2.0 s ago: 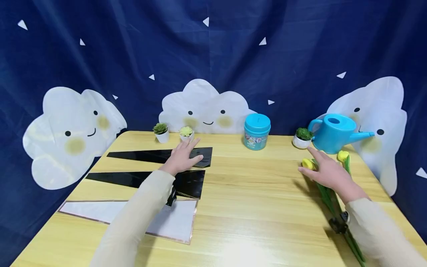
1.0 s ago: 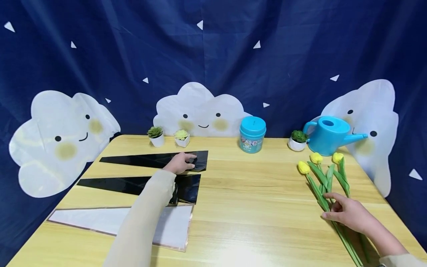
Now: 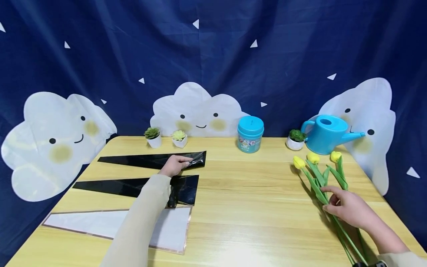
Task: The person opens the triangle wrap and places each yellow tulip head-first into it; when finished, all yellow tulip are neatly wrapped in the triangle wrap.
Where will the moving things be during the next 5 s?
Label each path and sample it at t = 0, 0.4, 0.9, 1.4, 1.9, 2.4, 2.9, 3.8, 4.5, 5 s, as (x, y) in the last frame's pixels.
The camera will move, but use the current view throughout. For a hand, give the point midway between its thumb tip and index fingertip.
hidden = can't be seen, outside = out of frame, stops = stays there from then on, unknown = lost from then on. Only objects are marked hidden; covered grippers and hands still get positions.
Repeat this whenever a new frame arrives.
yellow tulip: (320, 194) (317, 184) (300, 162) (287, 148) (277, 142) (262, 142) (248, 148) (225, 159) (222, 166) (225, 166)
right hand: (322, 200) (316, 184) (299, 159) (287, 146) (276, 143) (261, 143) (246, 148) (219, 160) (222, 162) (232, 155)

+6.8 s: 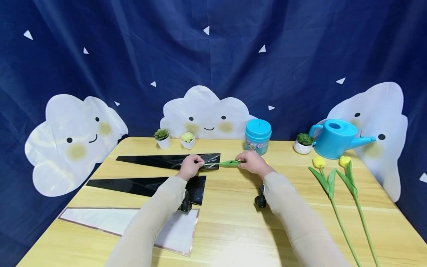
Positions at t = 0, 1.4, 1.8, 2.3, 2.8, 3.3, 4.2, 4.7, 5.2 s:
yellow tulip: (223, 164) (217, 165) (215, 165) (211, 163) (211, 163) (210, 162) (210, 161) (191, 161) (187, 160)
left hand: (202, 164) (204, 166) (205, 165) (207, 163) (210, 162) stops
right hand: (236, 164) (238, 162) (239, 164) (232, 162) (224, 164) (232, 162) (226, 160) (221, 161) (223, 158)

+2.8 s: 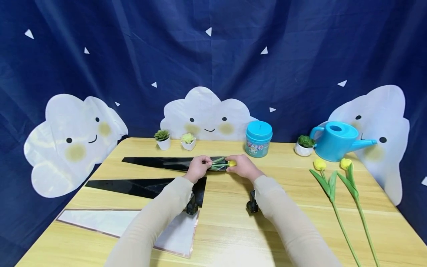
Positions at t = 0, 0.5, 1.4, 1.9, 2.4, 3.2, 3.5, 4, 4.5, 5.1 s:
yellow tulip: (212, 165) (211, 164) (210, 162) (192, 162) (187, 162) stops
left hand: (210, 164) (209, 163) (209, 162) (212, 162) (209, 161) (197, 164) (188, 178) (183, 188) stops
right hand: (225, 165) (233, 164) (227, 162) (221, 162) (223, 160) (279, 169) (315, 180) (342, 203) (339, 211) (335, 212)

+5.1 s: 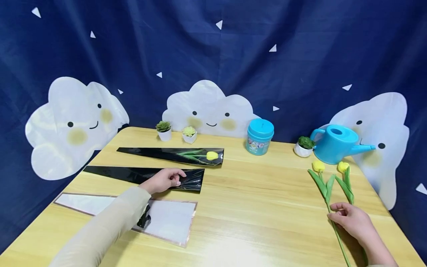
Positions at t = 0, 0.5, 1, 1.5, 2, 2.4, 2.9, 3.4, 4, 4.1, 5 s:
yellow tulip: (328, 203) (329, 201) (320, 187) (306, 171) (288, 166) (279, 168) (268, 177) (269, 179) (252, 179) (246, 179) (245, 178)
black triangular flower wrap: (147, 176) (147, 175) (149, 175) (155, 175) stops
left hand: (181, 181) (180, 181) (181, 181) (186, 182) (188, 182) stops
right hand: (330, 213) (332, 209) (322, 197) (303, 179) (281, 176) (268, 176) (252, 180) (258, 180) (235, 180) (232, 180) (229, 181)

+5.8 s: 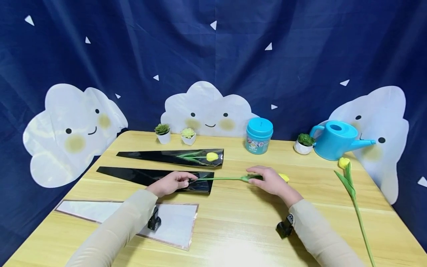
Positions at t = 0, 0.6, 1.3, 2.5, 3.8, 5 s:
yellow tulip: (242, 179) (242, 179) (237, 181) (216, 183) (210, 182) (205, 179)
black triangular flower wrap: (158, 177) (158, 177) (157, 178) (166, 175) (165, 176) (170, 175)
left hand: (191, 182) (191, 183) (191, 181) (198, 180) (199, 179) (203, 177)
right hand: (247, 176) (255, 181) (250, 182) (228, 185) (235, 183) (226, 180)

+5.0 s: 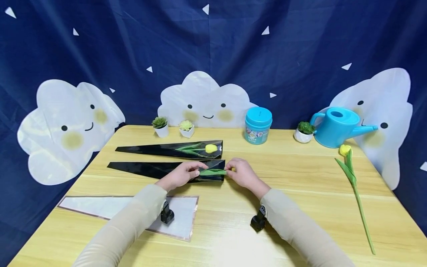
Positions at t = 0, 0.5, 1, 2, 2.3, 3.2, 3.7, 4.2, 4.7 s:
black triangular flower wrap: (169, 170) (171, 170) (172, 170) (171, 170) (172, 170) (175, 170) stops

